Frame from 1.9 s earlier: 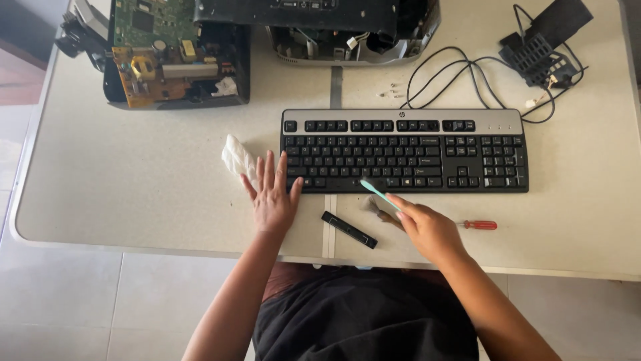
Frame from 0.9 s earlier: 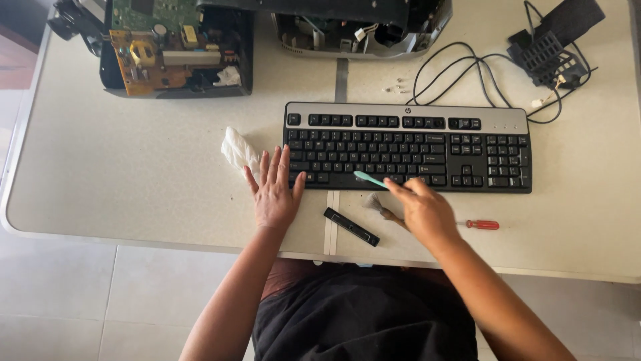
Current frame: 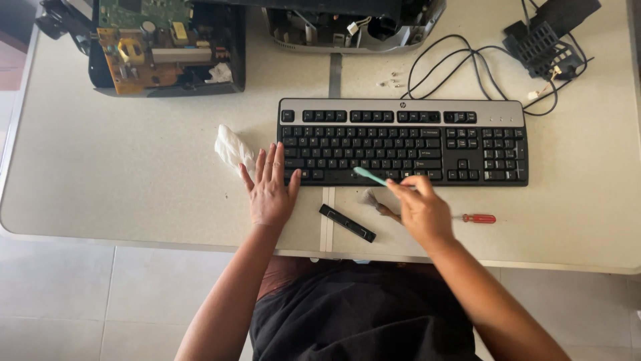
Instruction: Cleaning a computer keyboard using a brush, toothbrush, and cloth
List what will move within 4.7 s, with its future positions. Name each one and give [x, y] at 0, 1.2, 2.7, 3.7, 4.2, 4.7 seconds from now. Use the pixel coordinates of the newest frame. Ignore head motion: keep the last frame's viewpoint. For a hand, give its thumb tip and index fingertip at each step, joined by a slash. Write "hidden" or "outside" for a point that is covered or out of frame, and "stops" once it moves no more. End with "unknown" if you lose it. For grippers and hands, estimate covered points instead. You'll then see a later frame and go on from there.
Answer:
mint green toothbrush: [389, 183] [382, 189] [400, 184] [415, 191] [411, 184] [396, 178]
right hand: [402, 194]/[389, 184] [395, 199]/[383, 189] [410, 197]/[396, 184] [427, 206]/[414, 192] [428, 191]/[409, 186] [416, 182]/[397, 180]

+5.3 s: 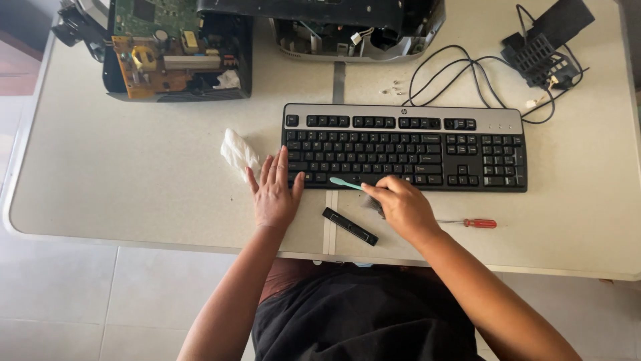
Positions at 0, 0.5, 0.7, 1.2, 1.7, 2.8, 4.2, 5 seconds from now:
mint green toothbrush: [366, 190] [387, 187] [394, 188] [408, 189] [393, 192] [415, 190] [395, 188] [398, 201]
right hand: [383, 195]/[369, 190] [402, 194]/[386, 186] [406, 198]/[390, 191] [424, 194]/[409, 190] [409, 199]/[395, 189] [429, 200]/[414, 190] [413, 195]/[397, 189] [412, 218]/[402, 203]

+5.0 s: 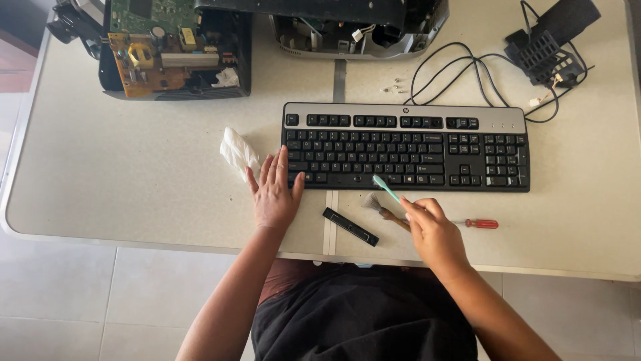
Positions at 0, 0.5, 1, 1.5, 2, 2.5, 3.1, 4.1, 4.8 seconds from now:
mint green toothbrush: [400, 201] [409, 202] [401, 194] [366, 190] [366, 182] [385, 185] [415, 193] [384, 191] [394, 187]
right hand: [413, 218]/[404, 203] [418, 222]/[409, 203] [414, 208]/[401, 192] [381, 193]/[366, 188] [379, 186]/[367, 183] [397, 195]/[382, 189] [429, 203]/[416, 193] [398, 197]/[385, 190] [410, 189]/[393, 189]

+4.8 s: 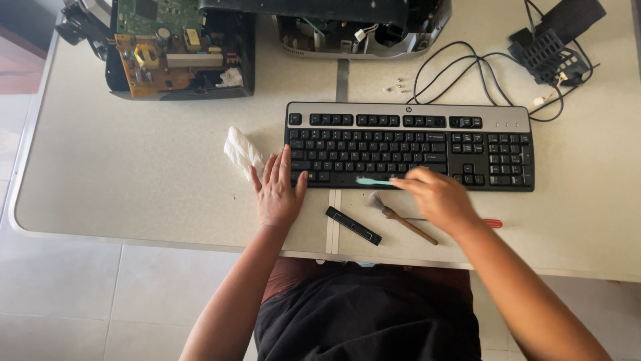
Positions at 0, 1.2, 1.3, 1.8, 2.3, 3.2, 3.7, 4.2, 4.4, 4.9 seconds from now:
mint green toothbrush: [396, 183] [474, 233] [476, 233] [474, 225] stops
black spacebar keycap: [355, 226] [355, 226] [355, 226] [355, 224] [360, 208] [366, 204] stops
wooden-handled brush: [404, 222] [404, 222] [404, 222] [405, 221] [428, 214] [377, 212] [380, 212] [393, 207] [384, 216] [413, 203]
left hand: [306, 173]/[286, 147] [309, 185]/[291, 156] [322, 207]/[314, 177] [336, 222]/[337, 202] [340, 225]/[335, 209] [347, 217]/[348, 204] stops
right hand: [412, 186]/[395, 186] [451, 215]/[437, 202] [451, 217]/[439, 205] [428, 238]/[425, 225] [453, 217]/[456, 212] [391, 209]/[394, 207] [398, 203]/[393, 208] [406, 202]/[402, 207] [397, 208]/[393, 214] [422, 198]/[421, 203]

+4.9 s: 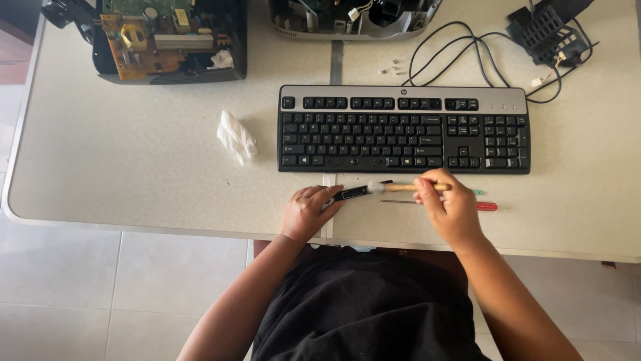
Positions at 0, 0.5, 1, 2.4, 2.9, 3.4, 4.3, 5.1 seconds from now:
wooden-handled brush: [407, 188] [407, 190] [399, 191] [407, 188] [409, 182] [407, 182] [396, 183] [361, 191]
right hand: [416, 181]/[415, 187] [416, 182]/[414, 187] [410, 181]/[407, 187] [421, 177]/[419, 184] [417, 169]/[414, 179] [414, 164]/[414, 174] [396, 165]/[398, 178] [366, 172]/[369, 186]

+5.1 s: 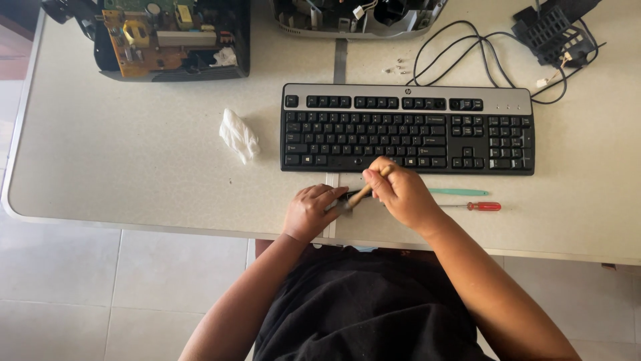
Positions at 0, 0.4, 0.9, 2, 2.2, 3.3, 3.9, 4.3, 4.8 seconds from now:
mint green toothbrush: [445, 191] [445, 191] [445, 191] [445, 191] [445, 191] [440, 192] [395, 205] [397, 200] [411, 194]
black spacebar keycap: [365, 193] [365, 190] [366, 191] [350, 171] [361, 180] [365, 182] stops
wooden-handled brush: [365, 191] [389, 185] [410, 185] [395, 209] [377, 221] stops
left hand: [344, 202]/[345, 188] [346, 201]/[346, 187] [346, 201]/[345, 187] [332, 194]/[323, 178] [342, 202]/[333, 184] [349, 200]/[342, 185] stops
right hand: [370, 171]/[372, 186] [394, 171]/[395, 182] [415, 166]/[415, 176] [415, 213]/[410, 207] [385, 227]/[382, 217] [445, 195]/[444, 187] [414, 211]/[392, 199] [414, 207]/[393, 198] [426, 203]/[409, 192]

